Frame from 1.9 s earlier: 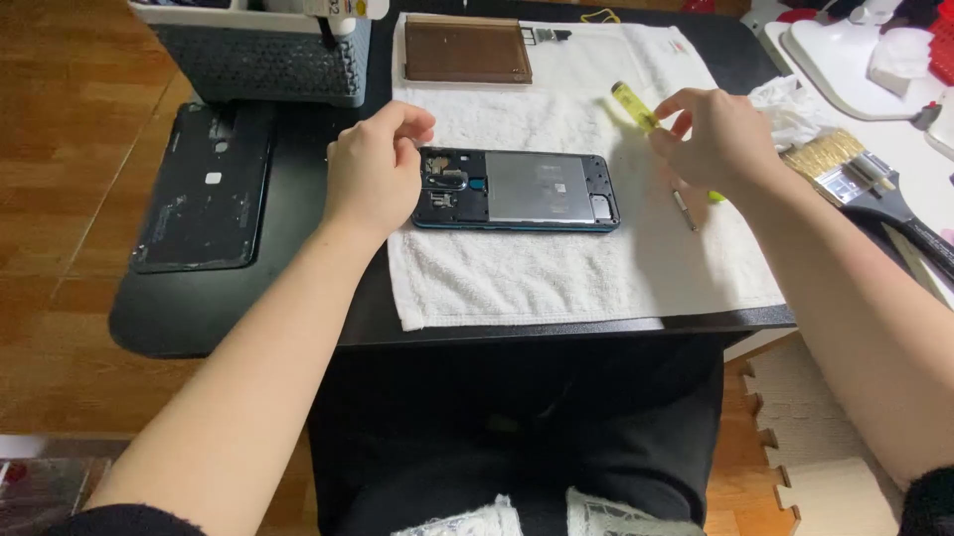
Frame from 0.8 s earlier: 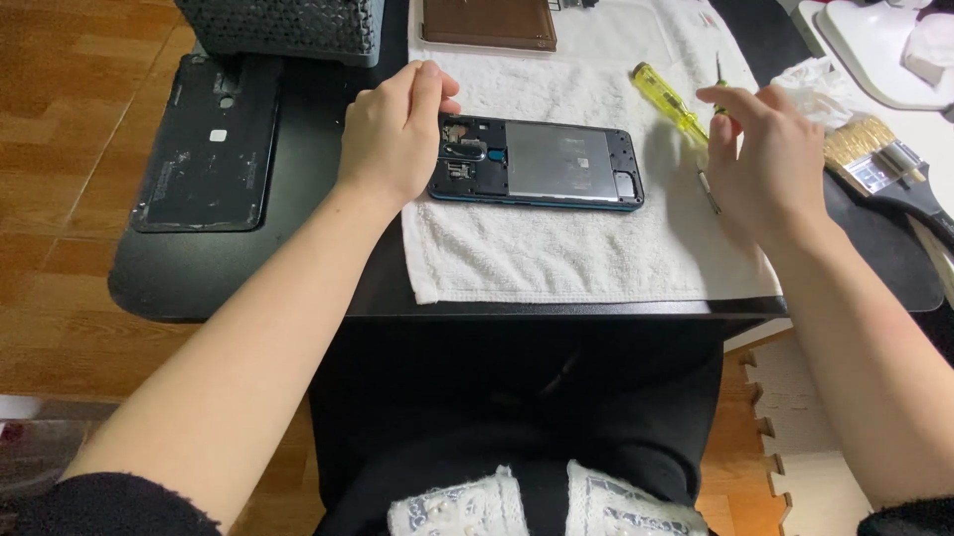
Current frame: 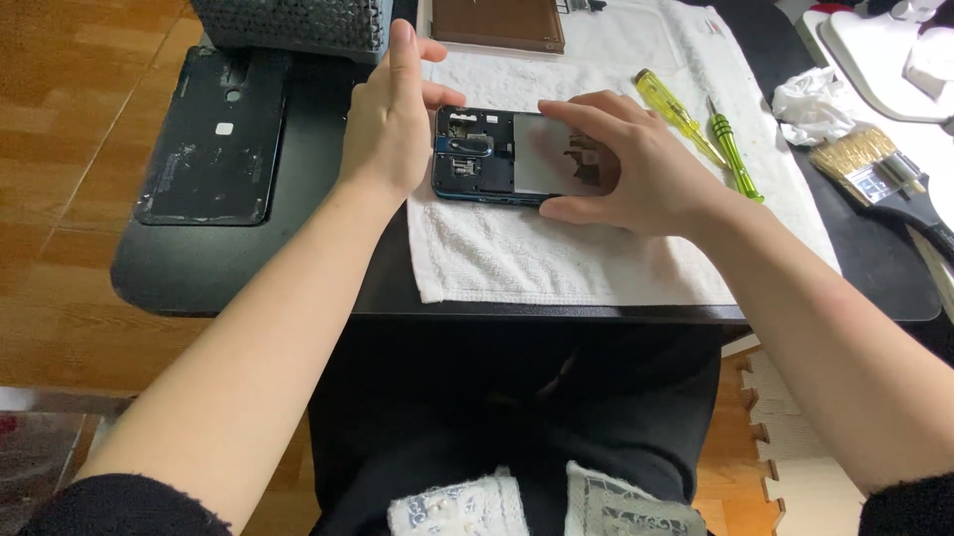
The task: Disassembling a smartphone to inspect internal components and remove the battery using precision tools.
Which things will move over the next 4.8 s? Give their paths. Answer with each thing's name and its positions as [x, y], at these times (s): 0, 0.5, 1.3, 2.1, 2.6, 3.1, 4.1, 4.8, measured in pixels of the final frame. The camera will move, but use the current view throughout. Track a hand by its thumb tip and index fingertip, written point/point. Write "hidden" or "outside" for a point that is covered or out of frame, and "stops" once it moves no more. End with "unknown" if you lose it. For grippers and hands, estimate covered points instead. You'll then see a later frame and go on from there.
black phone midframe with silver plate: [534, 156] [544, 122] [553, 76] [547, 106] [544, 109] [541, 111] [535, 117] [530, 111]
left hand: [393, 35]/[452, 64] [466, 68]/[456, 41] [466, 73]/[470, 76] [453, 92]/[473, 87] [470, 71]/[458, 83] [469, 66]/[438, 113] [486, 91]/[454, 87] [446, 62]/[456, 74]
right hand: [550, 212]/[541, 108] [554, 189]/[563, 89] [595, 121]/[658, 40] [616, 110]/[638, 66] [621, 104]/[631, 73] [622, 105]/[629, 72] [621, 111]/[625, 76] [654, 99]/[634, 93]

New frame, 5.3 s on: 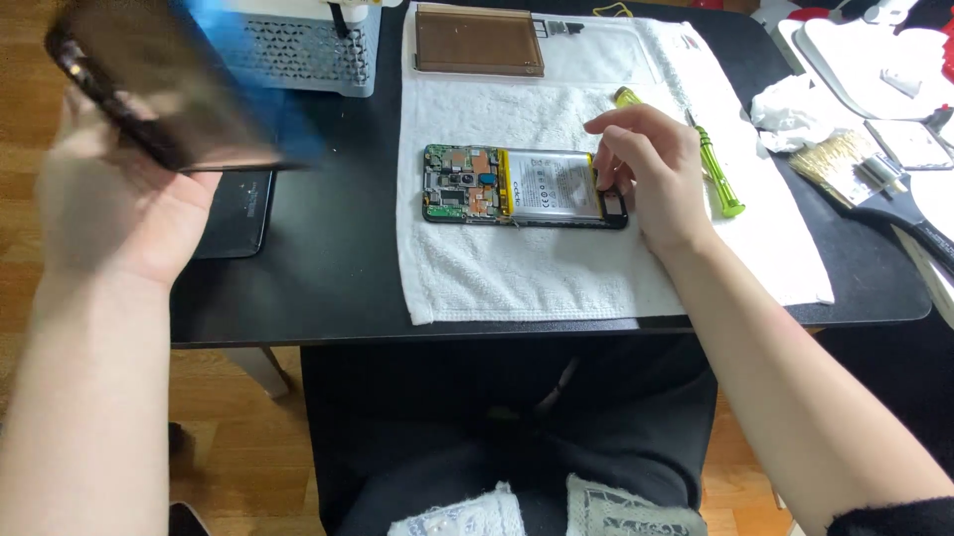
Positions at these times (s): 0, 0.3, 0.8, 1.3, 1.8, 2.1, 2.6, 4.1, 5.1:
black phone midframe with silver plate: [179, 86] [113, 215] [264, 260] [296, 224] [343, 244] [339, 214] [316, 185] [306, 186] [306, 186]
left hand: [105, 87]/[110, 74] [39, 131]/[183, 123] [126, 85]/[247, 78] [169, 39]/[249, 42] [279, 156]/[322, 86] [287, 104]/[282, 81] [258, 103]/[287, 82] [184, 109]/[186, 106] [175, 117]/[175, 126]
right hand: [610, 135]/[587, 138] [605, 139]/[585, 141] [591, 155]/[573, 126] [567, 166]/[554, 152] [567, 152]/[560, 153] [568, 149]/[562, 152] [563, 159]/[552, 157] [577, 147]/[565, 146] [536, 184]/[541, 140]

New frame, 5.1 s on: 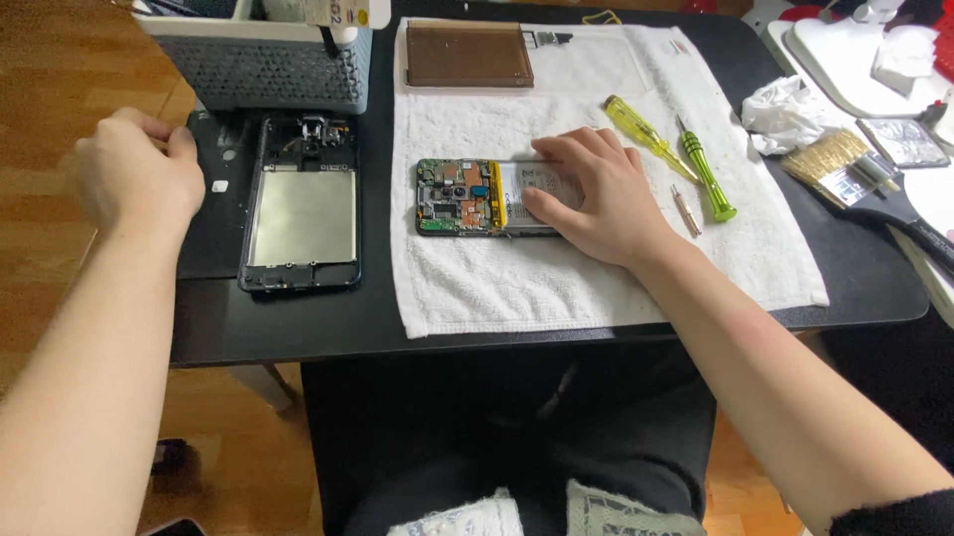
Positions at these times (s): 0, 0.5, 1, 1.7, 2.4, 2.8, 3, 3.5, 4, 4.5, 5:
left hand: [174, 135]/[174, 144] [181, 132]/[177, 138] [180, 132]/[175, 140] [180, 128]/[175, 132] [165, 128]/[160, 114] [123, 86]/[110, 82] [105, 76]/[89, 64] [158, 146]/[153, 104] [159, 146]/[170, 112] [172, 142]/[175, 114] [123, 99]/[128, 70]

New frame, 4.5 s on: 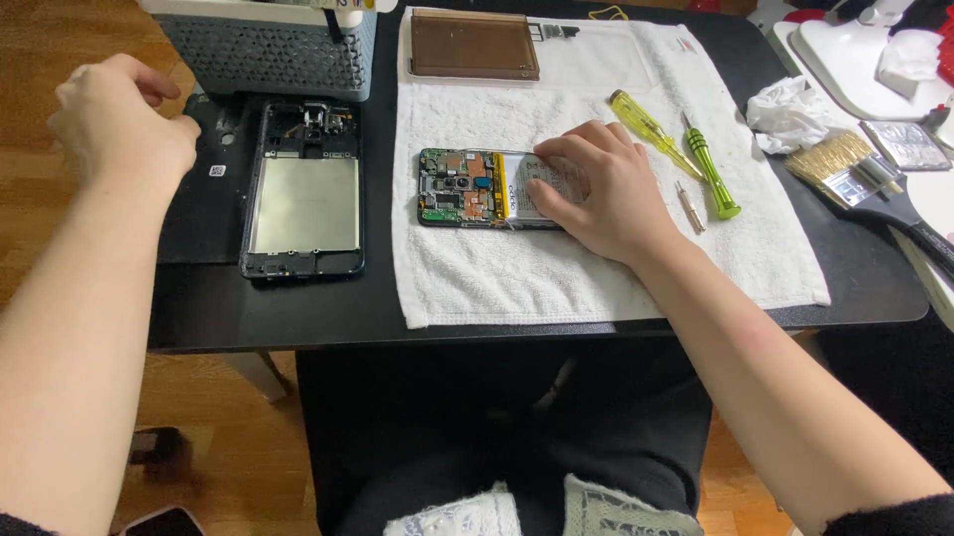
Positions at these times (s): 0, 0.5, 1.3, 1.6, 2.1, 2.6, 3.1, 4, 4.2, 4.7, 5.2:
left hand: [170, 128]/[174, 100] [121, 83]/[126, 53] [526, 157]/[502, 147] [519, 157]/[503, 152] [517, 154]/[504, 154] [517, 161]/[500, 151] [519, 161]/[500, 154] [514, 164]/[501, 144] [514, 157]/[501, 143] [524, 157]/[505, 140] [524, 156]/[506, 140]
right hand: [532, 184]/[536, 155] [531, 183]/[535, 154] [538, 176]/[538, 149] [540, 172]/[543, 153] [544, 172]/[550, 157] [557, 156]/[570, 156] [560, 163]/[573, 155] [556, 162]/[566, 152] [561, 157]/[563, 152] [556, 163]/[565, 154] [556, 163]/[563, 154]

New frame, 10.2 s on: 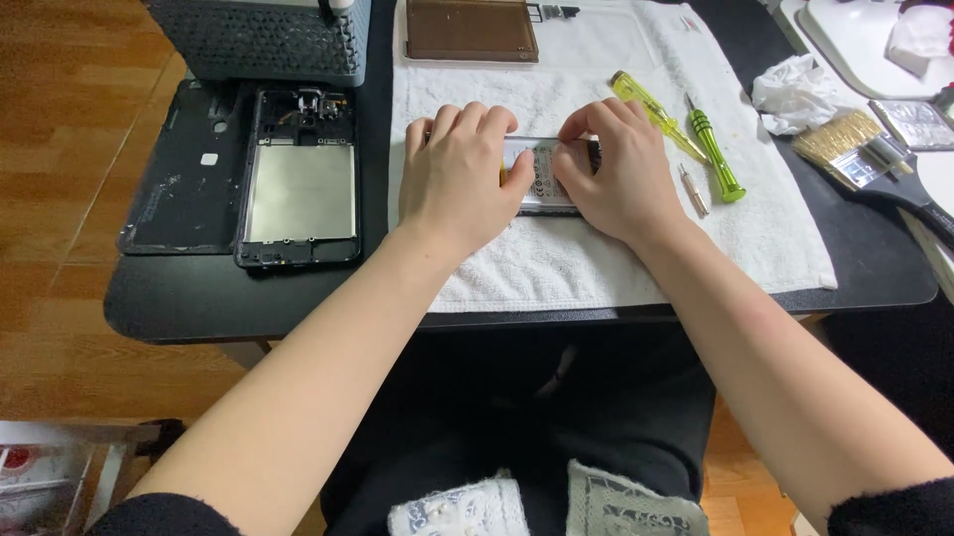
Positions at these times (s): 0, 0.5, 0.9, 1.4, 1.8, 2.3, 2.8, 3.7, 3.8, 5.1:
black phone midframe with silver plate: [301, 177] [301, 177] [301, 177] [301, 177] [301, 177] [301, 177] [301, 177] [301, 177] [301, 177] [217, 189]
phone body with exposed battery and circuit board: [528, 176] [528, 176] [528, 176] [528, 176] [528, 176] [523, 180] [521, 182] [528, 169] [532, 152] [384, 176]
left hand: [526, 150]/[512, 133] [529, 154]/[514, 132] [522, 149]/[506, 131] [466, 125]/[476, 115] [479, 103]/[481, 120] [574, 229]/[537, 123] [572, 234]/[528, 123] [571, 224]/[575, 105] [579, 203]/[574, 117] [165, 146]/[176, 197]
right hand: [566, 150]/[564, 145] [562, 153]/[556, 144] [565, 149]/[556, 144] [608, 137]/[589, 136] [648, 143]/[616, 131] [647, 135]/[613, 123] [647, 138]/[617, 133] [593, 120]/[563, 106] [592, 105]/[563, 84] [399, 216]/[402, 151]

